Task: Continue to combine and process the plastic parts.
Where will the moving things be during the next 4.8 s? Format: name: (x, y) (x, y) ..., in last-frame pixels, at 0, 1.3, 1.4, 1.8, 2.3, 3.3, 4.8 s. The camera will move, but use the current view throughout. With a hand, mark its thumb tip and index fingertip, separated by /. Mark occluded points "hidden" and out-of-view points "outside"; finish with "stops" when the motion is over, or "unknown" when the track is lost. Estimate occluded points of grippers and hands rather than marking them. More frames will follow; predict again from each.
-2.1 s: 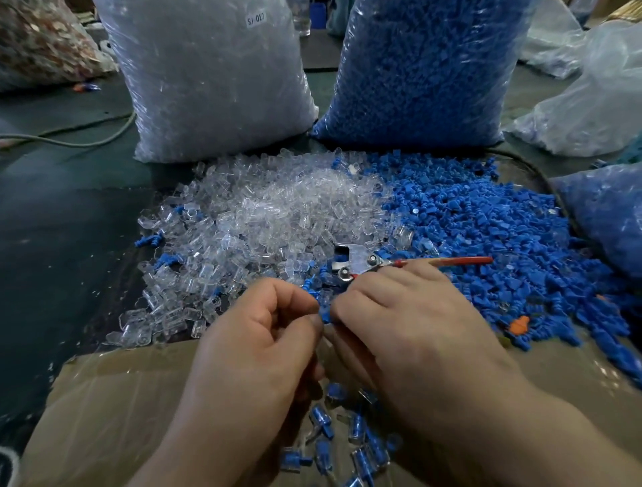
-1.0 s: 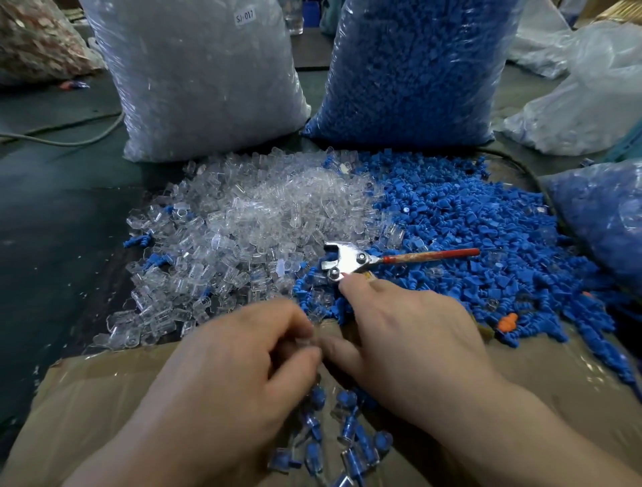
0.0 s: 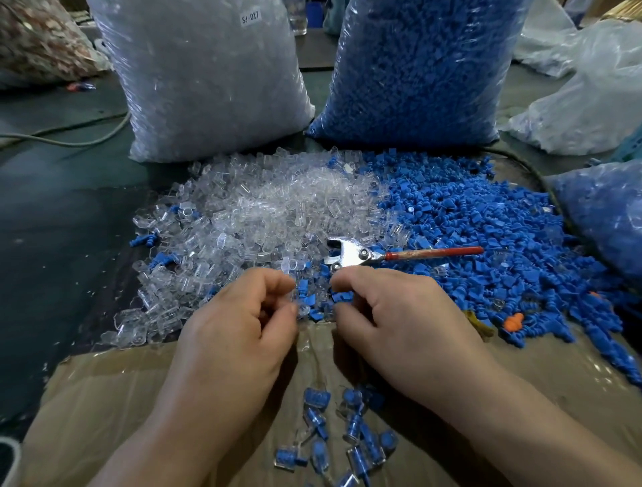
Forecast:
metal pliers with red and yellow handles: (381, 259) (381, 259) (381, 259) (381, 259) (379, 260) (360, 297) (365, 303)
blue and clear plastic part: (342, 296) (322, 304) (319, 309) (307, 300) (302, 301) (289, 295) (298, 303)
left hand: (298, 303)/(304, 293) (316, 321)/(322, 300) (321, 315)/(321, 300) (306, 309)/(307, 294) (296, 313)/(306, 304) (291, 305)/(299, 285) (295, 312)/(301, 288)
right hand: (331, 299)/(332, 287) (327, 309)/(322, 309) (328, 313)/(313, 304) (335, 314)/(318, 265) (384, 282)/(387, 248) (359, 332)/(349, 277) (360, 336)/(356, 281)

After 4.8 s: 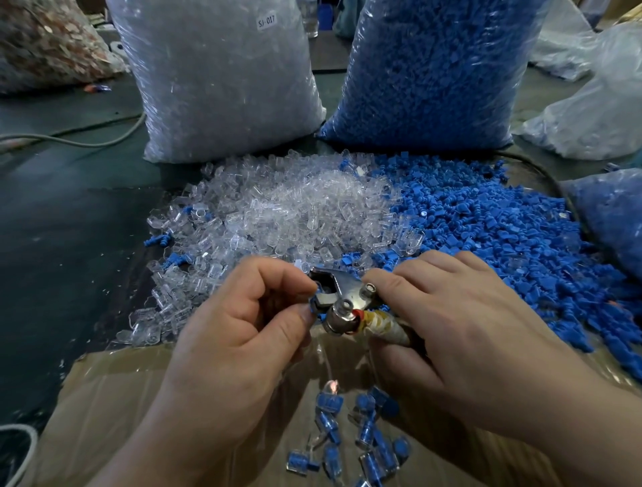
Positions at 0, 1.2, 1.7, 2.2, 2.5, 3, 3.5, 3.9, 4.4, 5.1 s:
metal pliers with red and yellow handles: (381, 308) (403, 270) stops
blue and clear plastic part: (314, 307) (335, 310) (349, 320) (342, 381) (338, 397) stops
left hand: (312, 316)/(318, 292) (339, 309)/(338, 299) (348, 322)/(346, 325) (341, 379)/(343, 369) (335, 333)/(326, 311) (338, 336)/(327, 325) (324, 311)/(325, 316) (321, 304)/(328, 298) (321, 307)/(331, 298) (357, 339)/(348, 302)
right hand: (376, 341)/(370, 285) (339, 316)/(354, 322) (349, 328)/(369, 356) (347, 368)/(360, 370) (336, 343)/(350, 325) (331, 321)/(352, 319) (344, 321)/(335, 303) (339, 325)/(338, 307) (335, 333)/(334, 301) (345, 321)/(343, 311)

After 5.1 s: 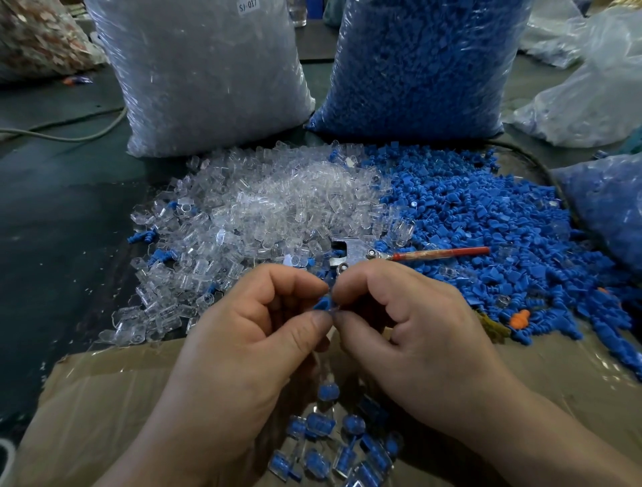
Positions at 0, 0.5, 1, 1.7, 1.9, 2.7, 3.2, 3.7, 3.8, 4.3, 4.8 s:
metal pliers with red and yellow handles: (389, 257) (389, 257) (389, 257) (387, 259) (394, 212) (360, 289) (368, 294) (383, 268) (378, 266) (392, 262) (392, 262)
blue and clear plastic part: (324, 303) (318, 308) (321, 302) (302, 288) (291, 283) (285, 276) (294, 281) (296, 298) (308, 304) (330, 304) (348, 317)
left hand: (345, 332)/(336, 294) (313, 316)/(320, 288) (334, 321)/(328, 293) (298, 309)/(301, 289) (290, 307)/(296, 286) (276, 292)/(278, 272) (287, 301)/(292, 277) (287, 303)/(297, 294) (305, 312)/(313, 309) (323, 279)/(325, 290) (347, 323)/(352, 313)
right hand: (333, 314)/(331, 305) (321, 306)/(313, 301) (325, 305)/(324, 308) (383, 283)/(387, 243) (396, 242)/(402, 214) (359, 329)/(345, 272) (359, 333)/(359, 295) (368, 303)/(380, 252) (364, 303)/(375, 254) (338, 305)/(349, 318) (359, 327)/(373, 367)

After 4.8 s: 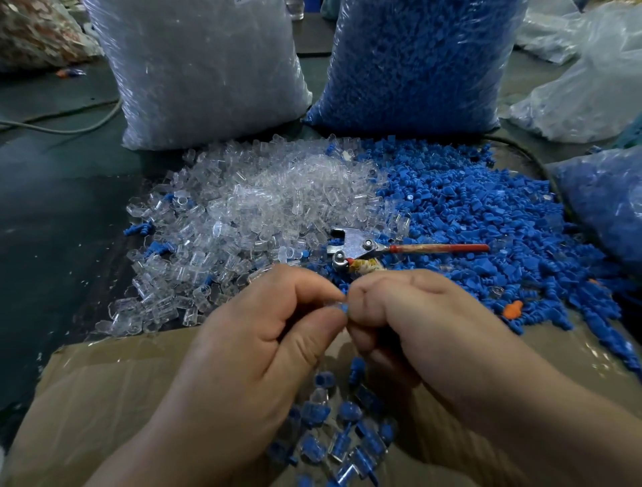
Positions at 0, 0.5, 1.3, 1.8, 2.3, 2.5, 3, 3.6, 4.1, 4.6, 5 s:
blue and clear plastic part: (342, 306) (332, 381) stops
blue and clear plastic part: hidden hidden hidden hidden hidden hidden hidden hidden (340, 297) (326, 299) (322, 300)
left hand: (341, 311)/(346, 302) (336, 365)/(333, 365) (311, 308)/(267, 253) (300, 311)/(298, 286) (301, 315)/(301, 301) (302, 322)/(305, 301) (298, 307)/(311, 287) (316, 314)/(304, 283) (307, 292)/(309, 282) (310, 304)/(308, 288) (313, 302)/(314, 290)
right hand: (353, 316)/(366, 355) (332, 352)/(348, 346) (332, 322)/(341, 316) (292, 336)/(313, 311) (291, 322)/(310, 294) (298, 315)/(314, 299) (329, 306)/(324, 303) (350, 322)/(338, 318) (347, 302)/(342, 294) (326, 293)/(319, 289) (320, 309)/(317, 295)

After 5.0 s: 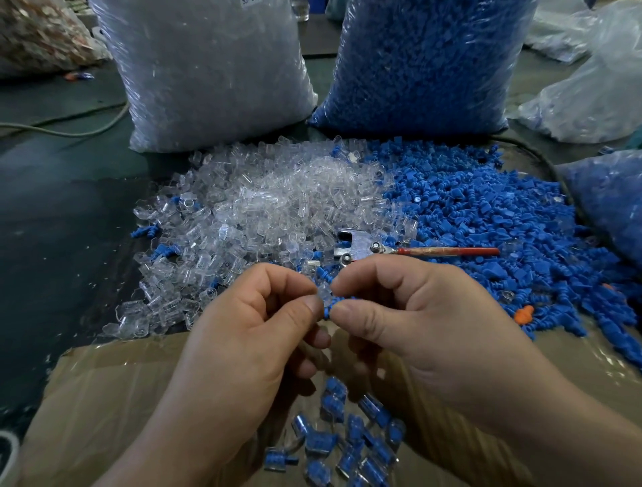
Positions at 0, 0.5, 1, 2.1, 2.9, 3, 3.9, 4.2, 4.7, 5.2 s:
metal pliers with red and yellow handles: (392, 251) (392, 251) (392, 251) (393, 260) (376, 277) (373, 282) (380, 265) (379, 257) stops
blue and clear plastic part: (329, 304) (332, 304) (329, 307) (312, 298) (293, 279) (295, 284) (310, 303) (317, 301) (324, 307) (332, 381)
left hand: (321, 307)/(321, 294) (328, 313)/(333, 298) (324, 312)/(329, 291) (313, 309)/(316, 294) (291, 301)/(294, 280) (293, 307)/(299, 282) (302, 312)/(314, 302) (308, 306)/(318, 297) (314, 272)/(317, 330) (337, 380)/(337, 363)
right hand: (328, 313)/(324, 299) (329, 314)/(322, 297) (340, 306)/(310, 289) (389, 292)/(400, 221) (388, 311)/(375, 258) (388, 318)/(373, 260) (369, 296)/(382, 250) (344, 286)/(352, 262) (328, 298)/(342, 316) (337, 323)/(361, 313)

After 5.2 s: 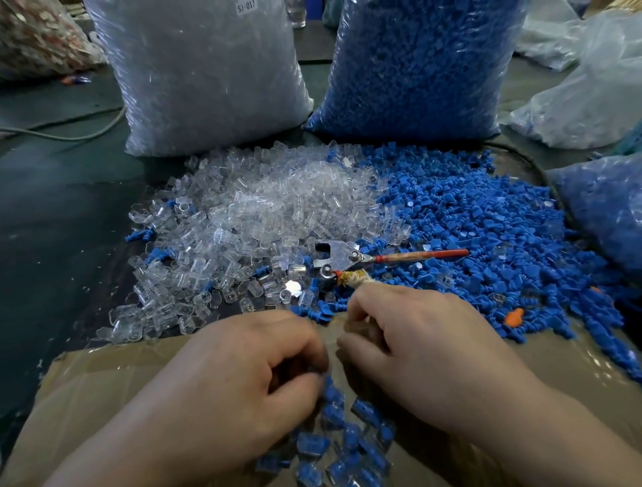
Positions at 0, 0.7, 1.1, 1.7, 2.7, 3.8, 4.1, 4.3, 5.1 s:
blue and clear plastic part: (323, 384) (309, 403) stops
small clear plastic cap: hidden hidden hidden hidden (293, 287) (289, 292) (299, 295) (305, 297) (308, 302)
small blue plastic plug: hidden hidden hidden hidden hidden hidden (341, 322) (337, 319) (315, 306)
left hand: (327, 382)/(328, 365) (309, 320)/(311, 296) (295, 312)/(304, 299) (295, 301)/(307, 279) (304, 305)/(299, 259) (289, 288)/(271, 274) (305, 311)/(303, 301) (302, 296)/(299, 292) (304, 302)/(309, 298)
right hand: (328, 326)/(352, 316) (331, 309)/(333, 302) (328, 310)/(336, 313) (324, 289)/(326, 303) (314, 298)/(310, 260) (326, 324)/(315, 304) (339, 323)/(335, 313) (331, 319)/(332, 313) (321, 313)/(309, 307)

